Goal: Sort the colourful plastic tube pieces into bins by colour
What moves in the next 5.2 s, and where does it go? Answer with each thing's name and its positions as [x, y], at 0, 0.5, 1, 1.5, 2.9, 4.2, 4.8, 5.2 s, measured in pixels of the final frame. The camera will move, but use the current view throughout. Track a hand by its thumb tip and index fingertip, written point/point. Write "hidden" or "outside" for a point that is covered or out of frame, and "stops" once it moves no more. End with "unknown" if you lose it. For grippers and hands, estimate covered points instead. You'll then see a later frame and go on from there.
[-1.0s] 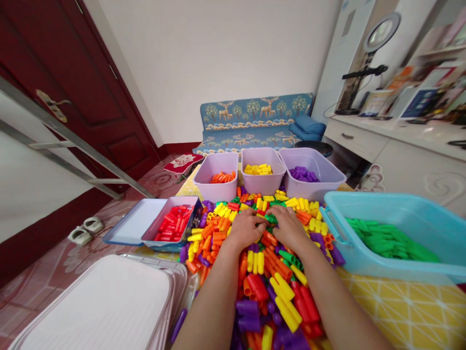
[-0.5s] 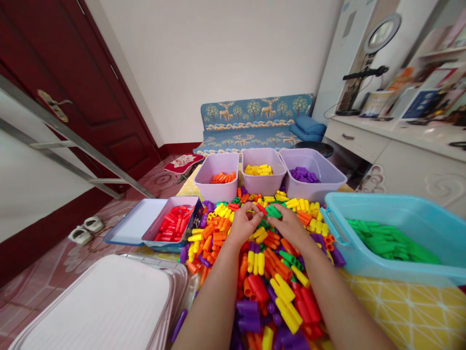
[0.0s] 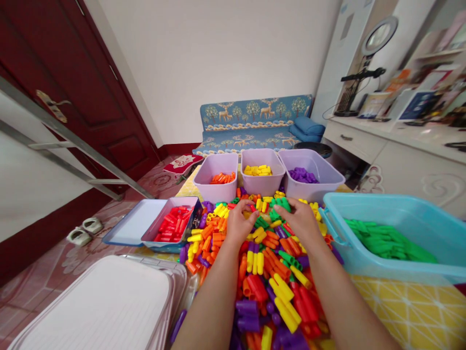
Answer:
green tube piece: hidden hidden [265, 220] [266, 211] [364, 182] hidden hidden hidden
left hand: [256, 212]/[254, 206] [258, 221]/[258, 216] [258, 226]/[259, 209] [262, 222]/[263, 201] [259, 213]/[260, 205] [253, 210]/[257, 209] [252, 205]/[257, 206] [261, 211]/[265, 207]
right hand: [276, 208]/[279, 209] [339, 192]/[325, 185] [275, 228]/[266, 211] [268, 222]/[261, 200] [347, 192]/[360, 191] [324, 190]/[310, 186] [269, 222]/[266, 212] [286, 275]/[284, 233]

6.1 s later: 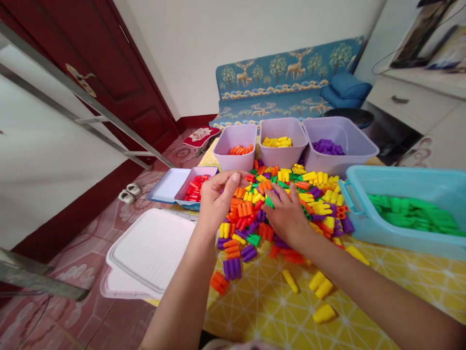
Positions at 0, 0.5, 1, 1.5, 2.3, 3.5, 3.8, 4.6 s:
purple tube piece: hidden hidden hidden [312, 213] [293, 204] [277, 197] [293, 177] hidden
left hand: [241, 175]/[249, 175] [229, 194]/[228, 189] [276, 226]/[271, 196] [273, 206]/[269, 193] [261, 203]/[262, 185] [268, 206]/[270, 195] stops
right hand: [263, 218]/[261, 216] [241, 244]/[236, 242] [296, 207]/[295, 192] [302, 244]/[314, 218] [283, 207]/[288, 189] [280, 199]/[277, 194] [295, 180]/[294, 176] [295, 199]/[291, 189]

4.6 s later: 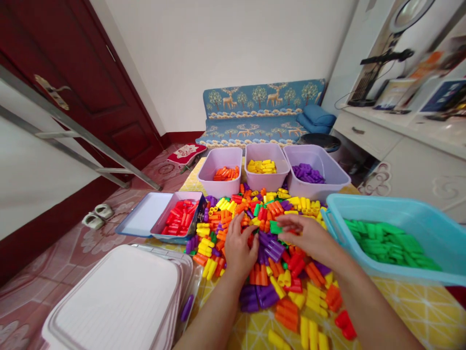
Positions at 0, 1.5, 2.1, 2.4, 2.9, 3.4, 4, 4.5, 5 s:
purple tube piece: hidden [273, 220] [268, 222] [265, 225] [270, 223] [320, 173] hidden hidden hidden
left hand: [254, 235]/[257, 227] [255, 233]/[261, 224] [250, 212]/[244, 197] [254, 225]/[260, 207] [255, 219]/[255, 217] [254, 222]/[255, 211] [256, 222]/[255, 212] [254, 222]/[257, 225] [250, 218]/[253, 212]
right hand: [281, 231]/[277, 219] [273, 221]/[270, 216] [272, 225]/[270, 216] [270, 226]/[269, 220] [274, 223]/[273, 219] [296, 195]/[300, 184] [266, 222]/[261, 206] [259, 225]/[257, 214] [262, 221]/[258, 222]

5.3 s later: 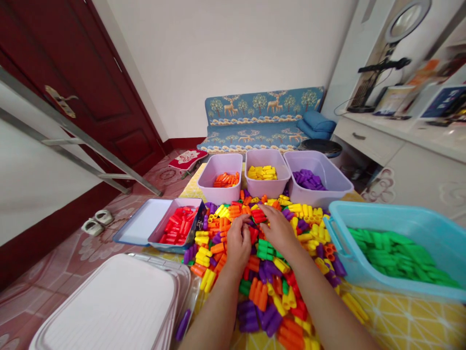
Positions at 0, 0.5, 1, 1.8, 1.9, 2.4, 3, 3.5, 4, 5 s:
red tube piece: [253, 234] [253, 234] [253, 234] [232, 212] [206, 207] [167, 228] hidden hidden hidden hidden
red tube piece: [258, 216] [265, 222] [263, 225] hidden hidden hidden hidden hidden hidden hidden
orange tube piece: hidden hidden hidden hidden hidden hidden hidden [260, 213] [260, 213] [265, 226]
left hand: [246, 227]/[251, 218] [253, 230]/[255, 217] [261, 231]/[260, 219] [231, 218]/[229, 212] [209, 213]/[207, 209] [162, 221]/[166, 218] [238, 238]/[245, 217] [246, 226]/[250, 221] [242, 229]/[244, 212] [254, 231]/[262, 224]
right hand: [263, 223]/[257, 208] [264, 224]/[261, 221] [265, 226]/[262, 219] [266, 225]/[264, 219] [266, 225]/[264, 219] [265, 225]/[263, 220] [256, 241]/[253, 225] [255, 240]/[253, 228] [264, 225]/[262, 209] [272, 231]/[265, 217]

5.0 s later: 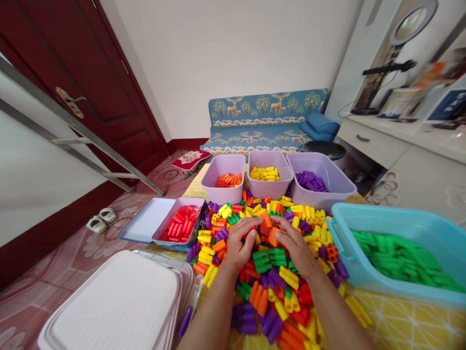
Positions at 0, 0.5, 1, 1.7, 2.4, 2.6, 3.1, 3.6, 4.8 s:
orange tube piece: [267, 226] [267, 223] [262, 226] [259, 225] [262, 229] [261, 228] [260, 225] [250, 198] hidden
left hand: [256, 231]/[265, 224] [258, 237]/[268, 231] [259, 233]/[259, 219] [257, 230]/[256, 218] [256, 229]/[259, 220] [256, 228]/[258, 219] [255, 227]/[255, 218] [244, 202]/[243, 191] [253, 231]/[256, 220]
right hand: [274, 231]/[267, 217] [270, 230]/[268, 224] [267, 231]/[264, 224] stops

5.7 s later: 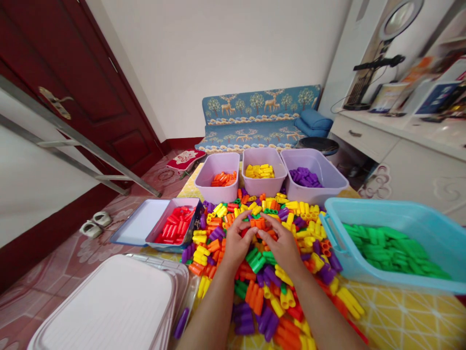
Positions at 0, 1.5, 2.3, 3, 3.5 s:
orange tube piece: [258, 223] [259, 222] [262, 223] [215, 172] [222, 178]
left hand: [257, 227]/[252, 212] [253, 225]/[254, 220] [256, 227]/[259, 226] [215, 184]/[210, 179] [254, 245]/[256, 225]
right hand: [260, 230]/[260, 215] [272, 224]/[272, 212] [264, 229]/[265, 215] [270, 225]/[270, 214] [270, 225]/[270, 214]

